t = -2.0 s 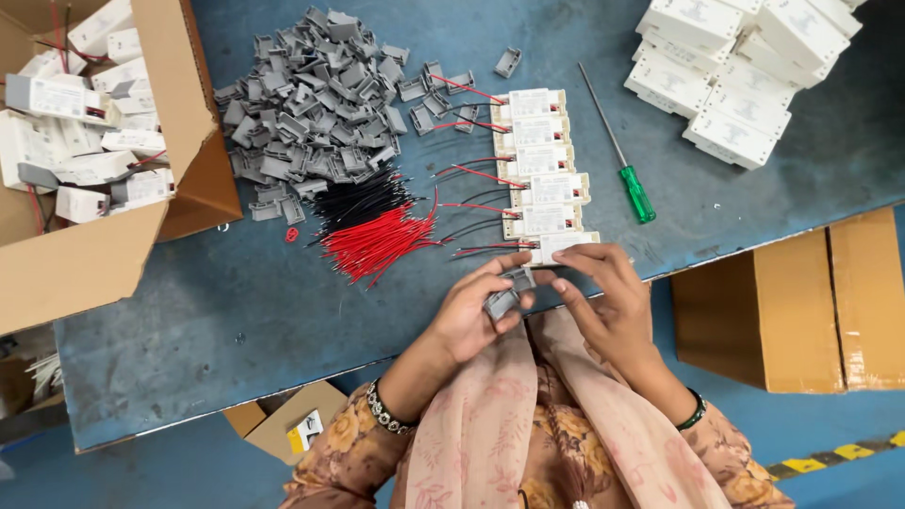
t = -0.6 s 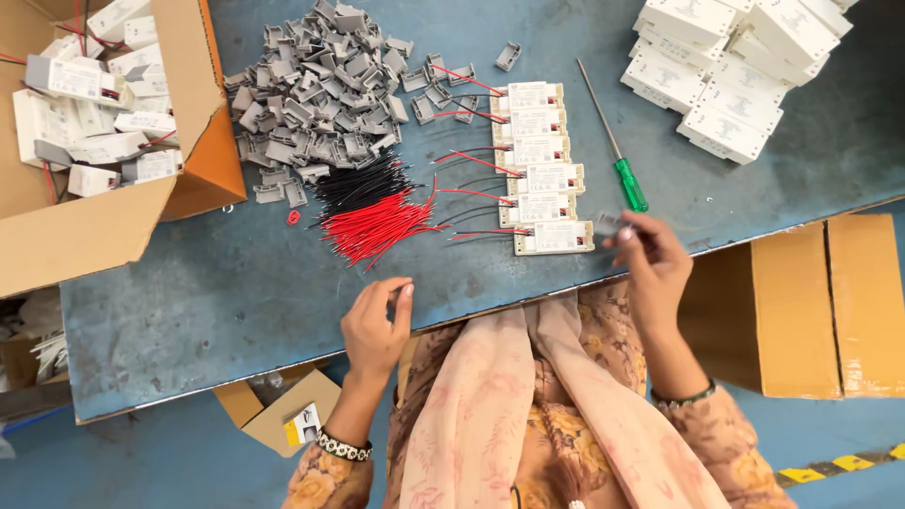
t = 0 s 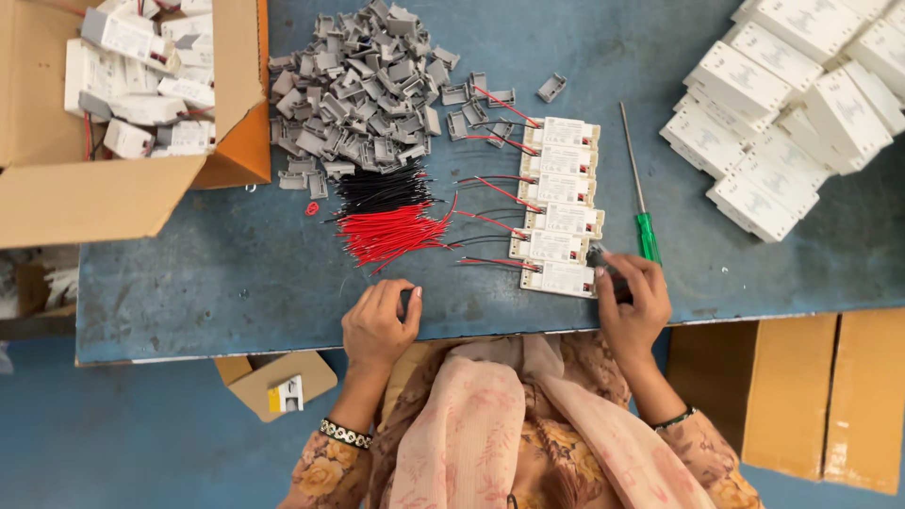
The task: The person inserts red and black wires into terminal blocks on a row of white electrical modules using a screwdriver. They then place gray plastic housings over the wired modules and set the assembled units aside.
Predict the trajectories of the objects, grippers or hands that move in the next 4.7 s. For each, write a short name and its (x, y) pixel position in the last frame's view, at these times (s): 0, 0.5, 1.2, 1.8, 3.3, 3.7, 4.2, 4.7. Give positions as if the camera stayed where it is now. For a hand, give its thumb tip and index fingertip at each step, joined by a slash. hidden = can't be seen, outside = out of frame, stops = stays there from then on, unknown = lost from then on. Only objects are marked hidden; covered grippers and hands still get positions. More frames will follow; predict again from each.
white wired module: (559, 279) (559, 279) (559, 279) (561, 279) (541, 291) (543, 287) (538, 288) (547, 290)
gray plastic housing: (598, 256) (602, 270) (603, 269) (611, 237) (532, 289) stops
left hand: (418, 290)/(409, 293) (422, 284)/(415, 287) (424, 285)/(418, 288) (516, 279)/(521, 261) (521, 314)/(506, 262) (518, 310)/(509, 256) (521, 310)/(504, 257) (511, 309)/(511, 294)
right hand: (604, 271)/(612, 257) (597, 272)/(609, 260) (593, 276)/(603, 253) (598, 241)/(604, 220) (533, 312)/(520, 276) (529, 309)/(526, 277) (531, 312)/(527, 268) (526, 318)/(530, 278)

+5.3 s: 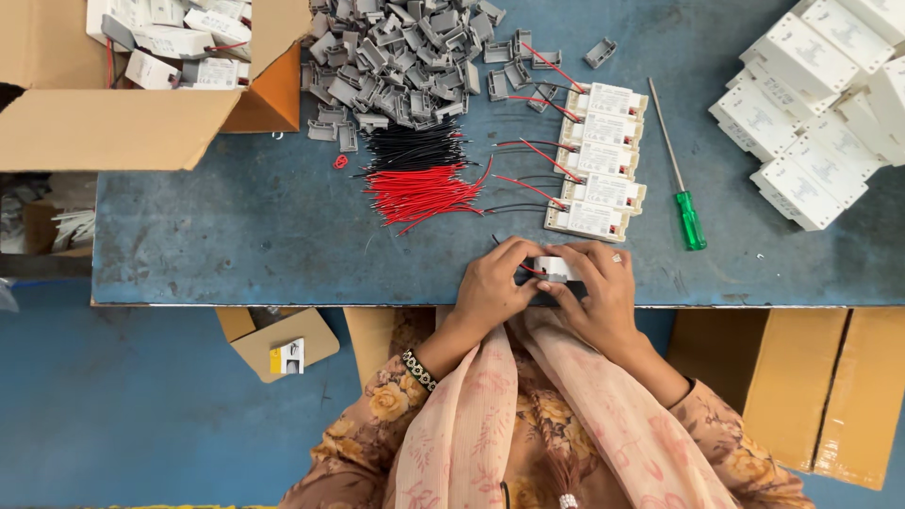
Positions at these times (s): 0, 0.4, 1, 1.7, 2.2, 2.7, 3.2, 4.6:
white wired module: (560, 269) (559, 268) (563, 262) outside stops
white wired module: (597, 160) (597, 160) (597, 160) (597, 160) (597, 160) (597, 160) (597, 160) (579, 182)
white wired module: (601, 131) (601, 131) (601, 131) (601, 131) (601, 131) (601, 131) (601, 131) (585, 152)
white wired module: (607, 102) (607, 102) (607, 102) (607, 102) (607, 102) (607, 102) (607, 102) (597, 124)
gray plastic housing: (546, 276) (541, 278) (551, 272) outside stops
left hand: (544, 276)/(537, 254) (540, 270)/(532, 250) (555, 280)/(538, 252) (35, 71)/outside (400, 329)/(393, 318) (401, 255)/(397, 241) (458, 313)/(450, 298) (470, 287)/(467, 284)
right hand: (541, 287)/(552, 248) (536, 273)/(546, 245) (572, 247)/(559, 228) (666, 263)/(665, 259) (639, 264)/(643, 257) (647, 274)/(649, 271) (637, 283)/(642, 280) (568, 153)/(583, 107)

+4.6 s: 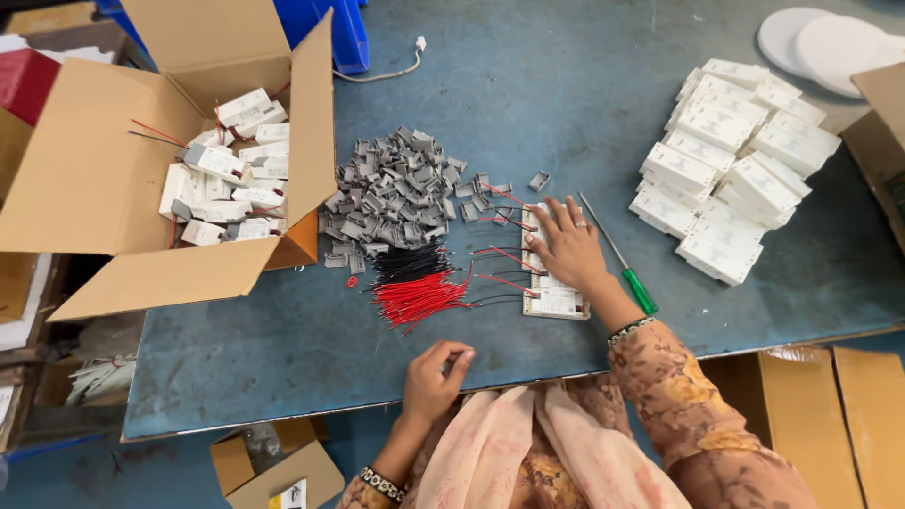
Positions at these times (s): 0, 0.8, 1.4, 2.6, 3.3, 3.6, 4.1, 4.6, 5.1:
white wired module: (556, 304) (550, 330) (544, 336) (538, 336) (541, 336) (540, 335) (543, 335) (542, 348) (548, 357)
white wired module: (544, 260) (555, 285) stops
white wired module: (544, 238) (554, 262) stops
white wired module: (549, 216) (553, 241) stops
gray plastic housing: hidden hidden hidden (549, 354) (531, 338) (531, 341) (536, 347) (530, 360) (536, 358)
left hand: (470, 349)/(467, 348) (505, 350)/(502, 332) (494, 335)/(501, 327) (533, 366)/(532, 357) (497, 340)/(500, 330) (497, 340)/(502, 330) (501, 341)/(505, 332) (502, 346)/(505, 338) (513, 363)/(509, 345)
right hand: (531, 238)/(534, 205) (571, 343)/(580, 311) (559, 351)/(548, 325) (547, 367)/(553, 333) (533, 350)/(523, 318) (534, 348)/(527, 319) (529, 350)/(529, 323) (528, 361)/(530, 327) (530, 376)/(533, 341)

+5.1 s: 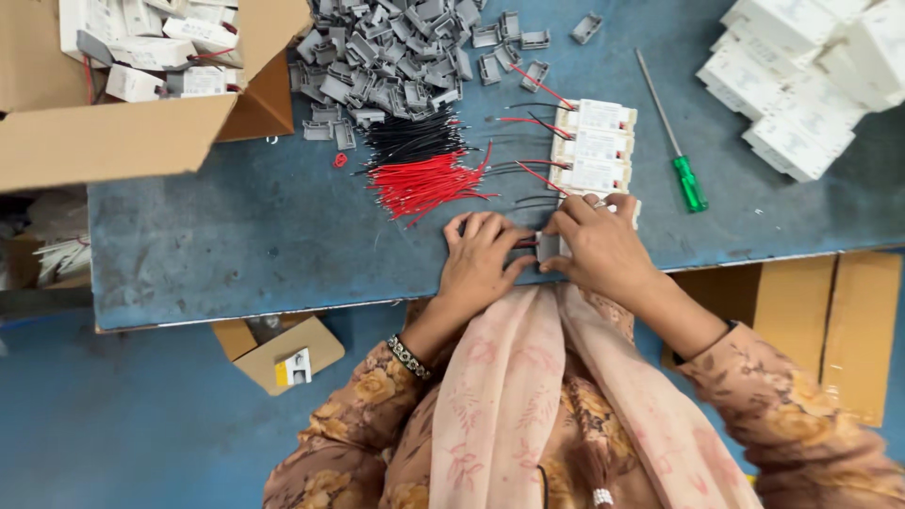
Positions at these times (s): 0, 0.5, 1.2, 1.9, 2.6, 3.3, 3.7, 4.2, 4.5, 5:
white wired module: (566, 249) (565, 252) (548, 254) outside outside stops
white wired module: (597, 209) (597, 209) (597, 209) (597, 209) (597, 209) (598, 199) (564, 220) stops
gray plastic housing: (549, 247) (544, 250) (529, 259) (158, 10) outside stops
gray plastic housing: hidden hidden hidden hidden hidden (425, 74) (473, 152) (491, 149) (555, 157) (650, 204)
handful of gray plastic housings: hidden hidden hidden hidden hidden (426, 110) (471, 185) (473, 188) (476, 183) (456, 207)
left hand: (528, 256)/(526, 236) (545, 282)/(535, 240) (528, 262)/(526, 235) (156, 26)/outside (454, 105)/(450, 70) (405, 86)/(420, 91) (449, 165)/(465, 165) (452, 161)/(482, 161) (469, 164)/(481, 152) (469, 195)/(472, 192)
right hand: (545, 270)/(553, 233) (547, 270)/(557, 236) (526, 259)/(536, 238) (633, 272)/(659, 250) (632, 222)/(630, 218) (608, 218)/(621, 196) (561, 231)/(568, 196) (498, 167)/(490, 138) (566, 171)/(567, 148) (658, 213)/(661, 185)

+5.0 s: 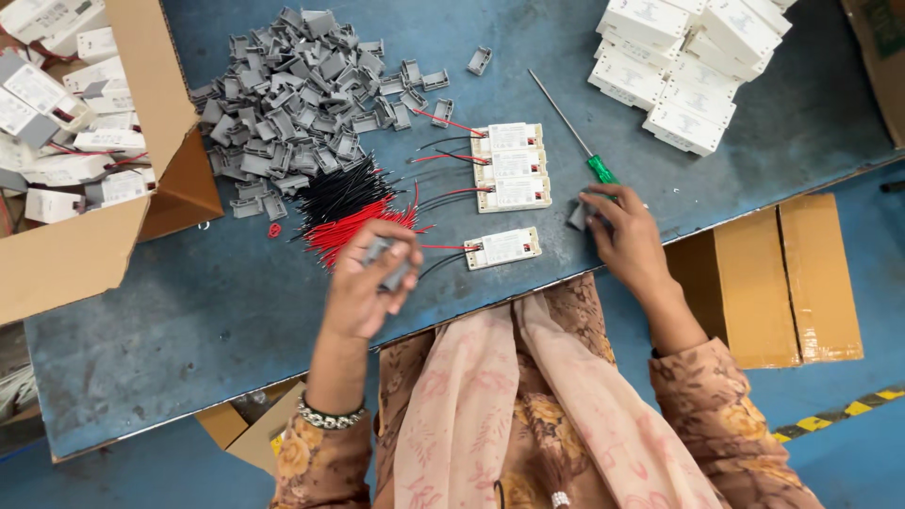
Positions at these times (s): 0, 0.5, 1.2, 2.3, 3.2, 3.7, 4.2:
white wired module: (502, 247) (500, 247) (488, 249) (487, 250) (491, 248) (482, 251) (480, 264)
gray plastic housing: (581, 213) (580, 203) (472, 250) (470, 252) (469, 258) (466, 259) (471, 272)
handful of gray plastic housings: (387, 263) hidden hidden hidden hidden (426, 274) (424, 283)
left hand: (397, 249)/(401, 243) (464, 251)/(457, 246) (454, 262)/(442, 258) (452, 260)/(443, 255) (455, 265)/(449, 262) (454, 267)/(448, 259) (452, 277)/(449, 269)
right hand: (590, 221)/(586, 194) (581, 218)/(582, 189) (486, 262)/(464, 235) (478, 261)/(461, 233) (465, 270)/(468, 246) (463, 273)/(462, 242) (458, 280)/(465, 260)

